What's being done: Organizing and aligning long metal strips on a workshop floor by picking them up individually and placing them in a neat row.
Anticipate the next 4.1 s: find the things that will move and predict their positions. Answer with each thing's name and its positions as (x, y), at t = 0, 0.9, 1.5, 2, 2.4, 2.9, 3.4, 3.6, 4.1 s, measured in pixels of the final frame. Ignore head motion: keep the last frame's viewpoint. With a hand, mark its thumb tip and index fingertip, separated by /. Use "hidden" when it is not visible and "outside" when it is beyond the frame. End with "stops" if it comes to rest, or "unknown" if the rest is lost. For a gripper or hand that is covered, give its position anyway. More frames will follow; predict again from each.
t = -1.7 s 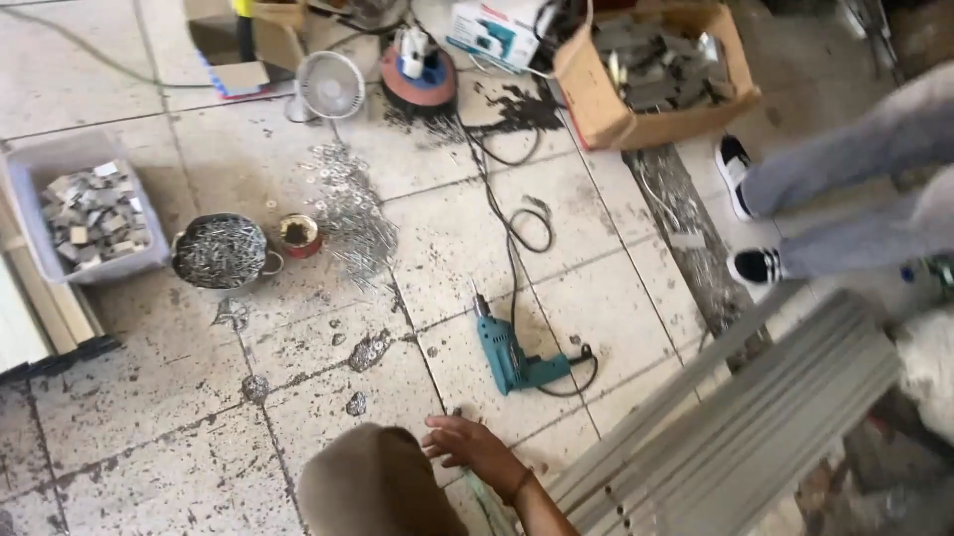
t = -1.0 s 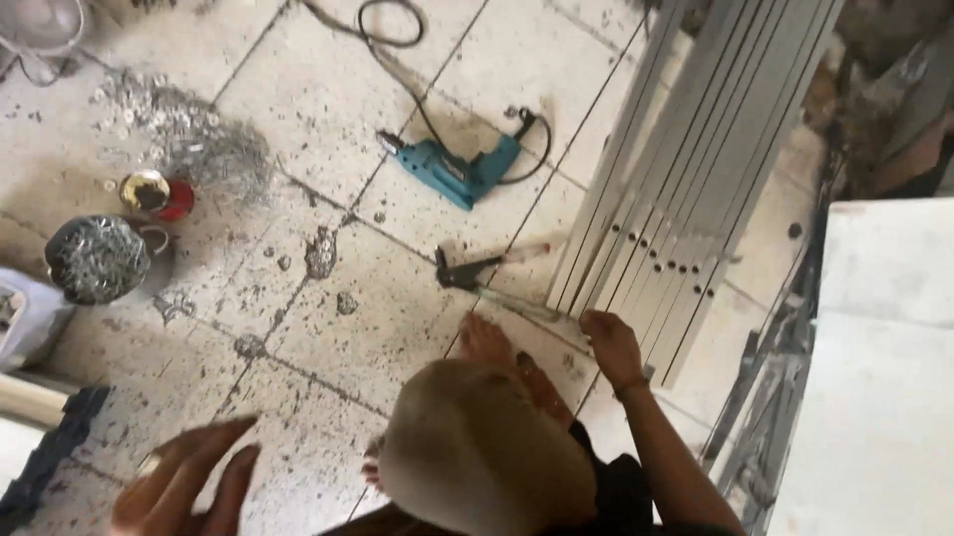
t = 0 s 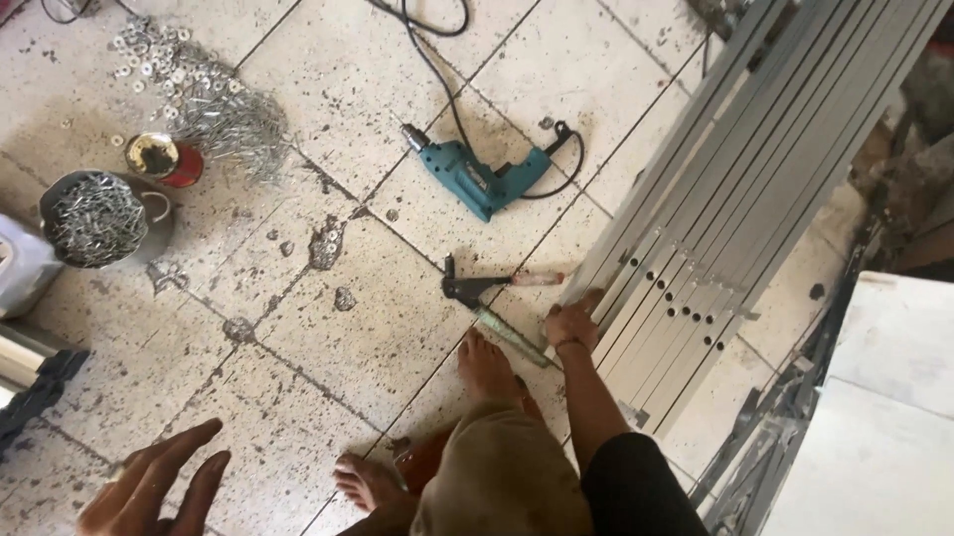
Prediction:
long gray metal strip: (671, 156) (701, 143) (703, 149) (674, 128) (681, 124) (682, 121) (631, 150) (629, 157) (617, 129)
long gray metal strip: (695, 156) (695, 156) (695, 156) (690, 161) (683, 173) (689, 162) (623, 177) (618, 177) (616, 148)
left hand: (226, 453)/(220, 428) (282, 443)/(282, 394) (526, 321)/(516, 308) (532, 301)/(521, 275) (537, 296)/(524, 274) (519, 301)/(511, 296) (504, 305)/(500, 299) (511, 302)/(498, 289) (402, 339)/(415, 310)
right hand: (558, 302)/(603, 290) (559, 310)/(600, 284) (559, 318)/(562, 321) (573, 302)/(600, 295) (575, 314)/(582, 314) (563, 309)/(564, 314) (521, 299)/(532, 308) (517, 285)/(521, 302) (552, 221)/(524, 224)

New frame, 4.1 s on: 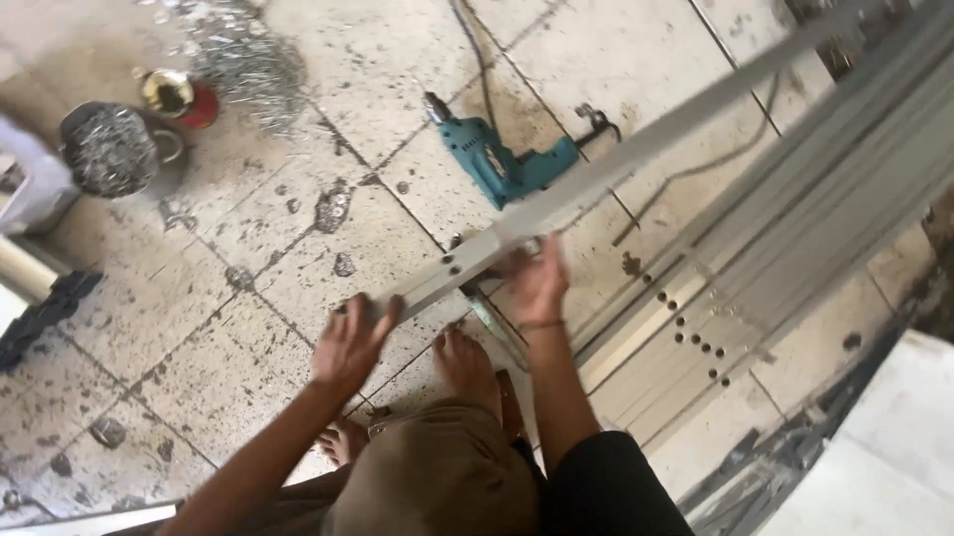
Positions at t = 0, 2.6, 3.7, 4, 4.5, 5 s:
long gray metal strip: (634, 149) hidden (270, 208) (182, 174) outside outside
long gray metal strip: (641, 161) hidden (265, 218) (225, 189) outside outside
left hand: (374, 330)/(390, 303) (386, 465)/(351, 444) (213, 504)/(122, 450) (254, 415)/(217, 375) (395, 51)/(353, 1) outside
right hand: (548, 237)/(517, 234) (457, 298)/(426, 288) (469, 145)/(447, 156) (484, 67)/(464, 75) (572, 292)/(571, 268) (639, 344)/(652, 341)

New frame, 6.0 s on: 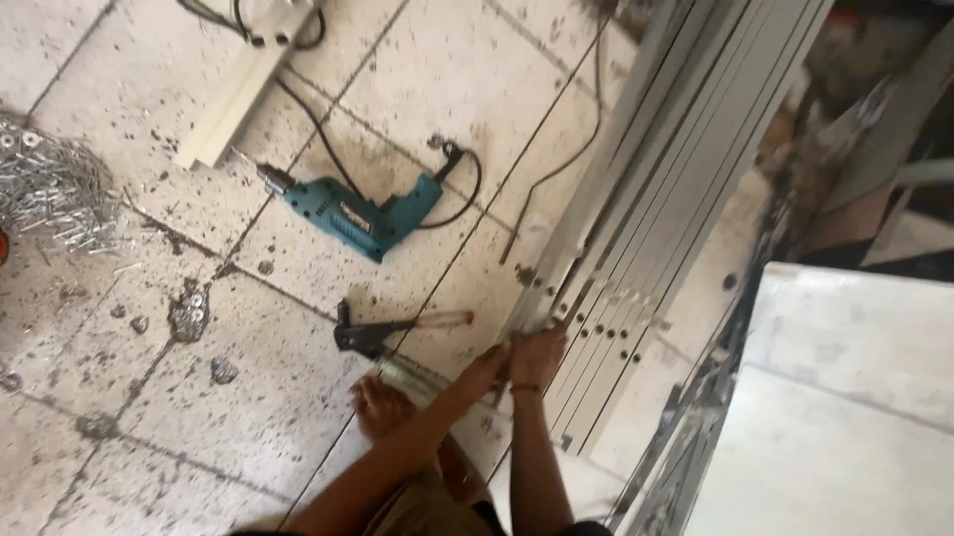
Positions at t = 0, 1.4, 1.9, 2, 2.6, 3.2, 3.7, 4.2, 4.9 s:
long gray metal strip: (246, 67) (246, 67) (246, 67) (246, 67) (246, 67) (246, 67) (246, 67) outside outside
long gray metal strip: (261, 76) (261, 76) (261, 76) (261, 76) (261, 76) (261, 76) (261, 76) outside outside
long gray metal strip: (604, 164) (427, 112) (331, 14) (326, 20) (280, 83) (280, 83) (280, 83) outside outside
long gray metal strip: hidden (609, 146) (618, 136) (611, 136) (518, 135) (360, 155) outside outside outside
left hand: (517, 343)/(514, 347) (253, 341)/(246, 324) (248, 150)/(235, 138) (247, 147)/(238, 142) (407, 338)/(402, 320) (307, 289)/(323, 277) (212, 233)/(141, 157) (246, 123)/(218, 66) (270, 138)/(267, 117)
right hand: (518, 339)/(556, 323) (363, 288)/(361, 269) (484, 334)/(517, 317) (482, 334)/(518, 315) (376, 357)/(393, 335) (292, 309)/(311, 300) (280, 115)/(327, 102) (236, 57)/(281, 89) (246, 40)/(312, 46)

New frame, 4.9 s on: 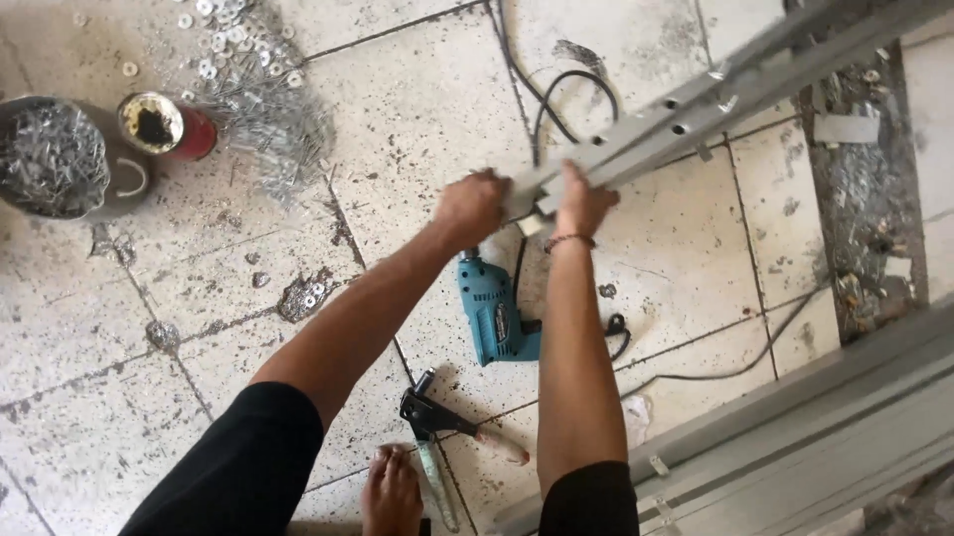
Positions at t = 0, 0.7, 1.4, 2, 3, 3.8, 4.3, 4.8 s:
long gray metal strip: (708, 82) (783, 85) hidden hidden (654, 311) stops
long gray metal strip: (715, 95) (791, 97) hidden hidden (697, 297) stops
long gray metal strip: (723, 107) (789, 109) hidden hidden (692, 285) stops
long gray metal strip: (730, 119) (800, 120) hidden hidden (710, 453) stops
long gray metal strip: (798, 488) (798, 488) (798, 488) (713, 458) (771, 449) (718, 473) (708, 489) (755, 486)
long gray metal strip: (806, 504) (806, 504) (806, 504) (723, 472) (783, 466) (726, 486) (713, 503) (758, 496)
left hand: (491, 212)/(501, 191) (513, 249)/(506, 229) (456, 510)/(467, 494) outside/(507, 528) outside/(487, 520) outside/(472, 521) outside outside
right hand: (556, 153)/(598, 180) (632, 152)/(683, 175) outside (531, 530)/(556, 525) (537, 525)/(552, 520) (525, 517)/(531, 507) (523, 529)/(523, 514) (528, 523)/(512, 504)

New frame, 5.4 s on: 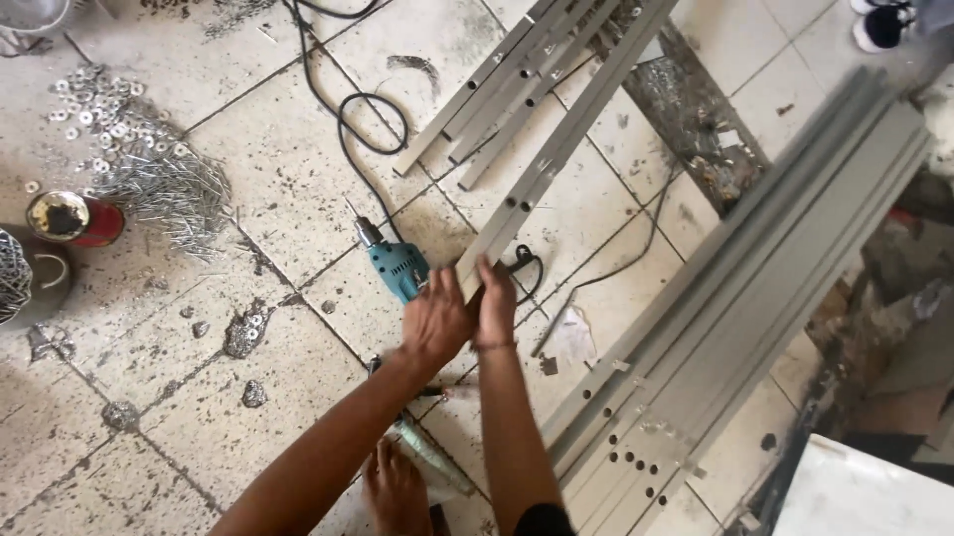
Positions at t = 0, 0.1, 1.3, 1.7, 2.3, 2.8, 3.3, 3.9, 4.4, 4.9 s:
long gray metal strip: (580, 107) (578, 96) hidden hidden hidden (523, 130) stops
long gray metal strip: (592, 115) (589, 102) hidden hidden hidden (543, 154) stops
long gray metal strip: hidden hidden (639, 325) (639, 325) (649, 298) (673, 264) (609, 316) (588, 277) (605, 236) (551, 119)
long gray metal strip: hidden hidden (649, 332) (649, 332) (659, 305) (681, 272) (618, 326) (606, 288) (614, 244) (563, 126)
long gray metal strip: hidden hidden (661, 340) (661, 340) (669, 314) (689, 281) (624, 335) (613, 297) (622, 254) (574, 135)
left hand: (485, 295)/(452, 268) (489, 285)/(456, 236) (436, 491)/(443, 456) (441, 488)/(449, 458) (500, 463)/(499, 414) (490, 460)/(485, 387) outside/(355, 481) outside/(361, 487) (373, 504)/(388, 431) (484, 320)/(480, 258)
right hand: (479, 246)/(484, 248) (488, 219)/(484, 226) (513, 430)/(563, 429) (514, 427)/(567, 430) (514, 404)/(557, 418) (548, 403)/(545, 396) (517, 341)/(534, 335) (476, 338)/(525, 343) (536, 299)/(508, 266) (445, 239)/(492, 228)

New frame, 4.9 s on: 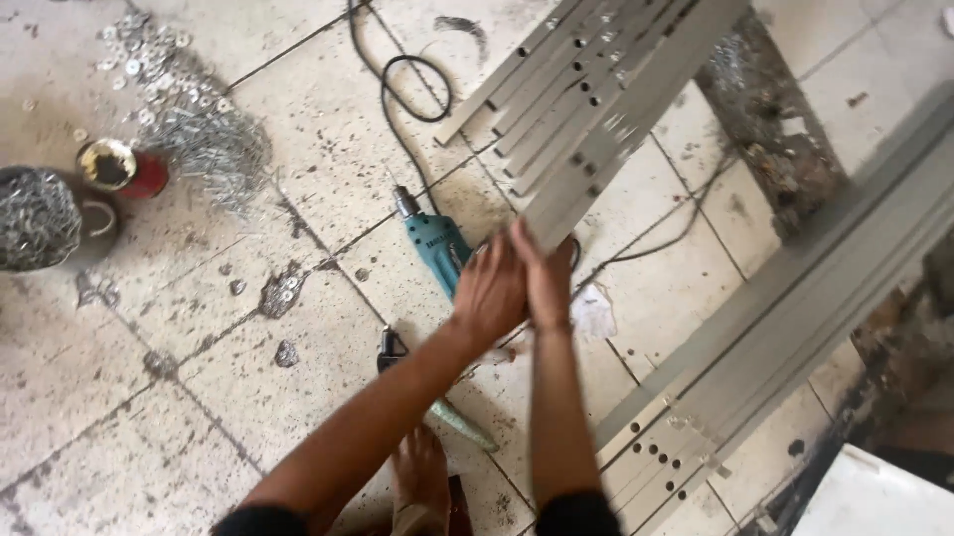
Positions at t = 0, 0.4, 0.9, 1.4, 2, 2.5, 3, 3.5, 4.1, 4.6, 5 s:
long gray metal strip: (644, 86) (640, 51) (584, 72) (585, 61) (570, 69) hidden hidden hidden (551, 140) stops
long gray metal strip: (656, 95) (650, 58) (592, 78) (594, 67) (582, 74) hidden hidden hidden (563, 147) stops
long gray metal strip: (666, 106) (659, 68) (600, 86) (602, 74) (595, 81) hidden hidden hidden (576, 157) stops
long gray metal strip: hidden hidden hidden hidden hidden (716, 317) (695, 344) (697, 325) (698, 301) (685, 296) (694, 287)
long gray metal strip: hidden hidden hidden hidden hidden (725, 323) (706, 355) (711, 335) (713, 314) (703, 310) (711, 306)
long gray metal strip: hidden hidden hidden hidden hidden hidden (721, 366) (727, 346) (731, 326) (727, 327) (735, 336)
left hand: (530, 299)/(533, 235) (499, 306)/(503, 239) (387, 339)/(377, 291) (474, 189)/(475, 171) (509, 150)/(509, 142) (478, 321)/(479, 290) (608, 460)/(588, 432) (573, 450)/(569, 433) (553, 434)/(555, 424) (553, 432)/(535, 411) (545, 436)/(527, 427)
right hand: (502, 213)/(547, 204) (560, 158)/(611, 159) (549, 122)/(575, 134) (542, 148)/(570, 141) (543, 150)/(569, 139) (569, 324)/(617, 308) (570, 478)/(603, 460) (553, 477)/(590, 466) (547, 474)/(564, 465) (538, 464)/(538, 448) (522, 447)/(542, 443)

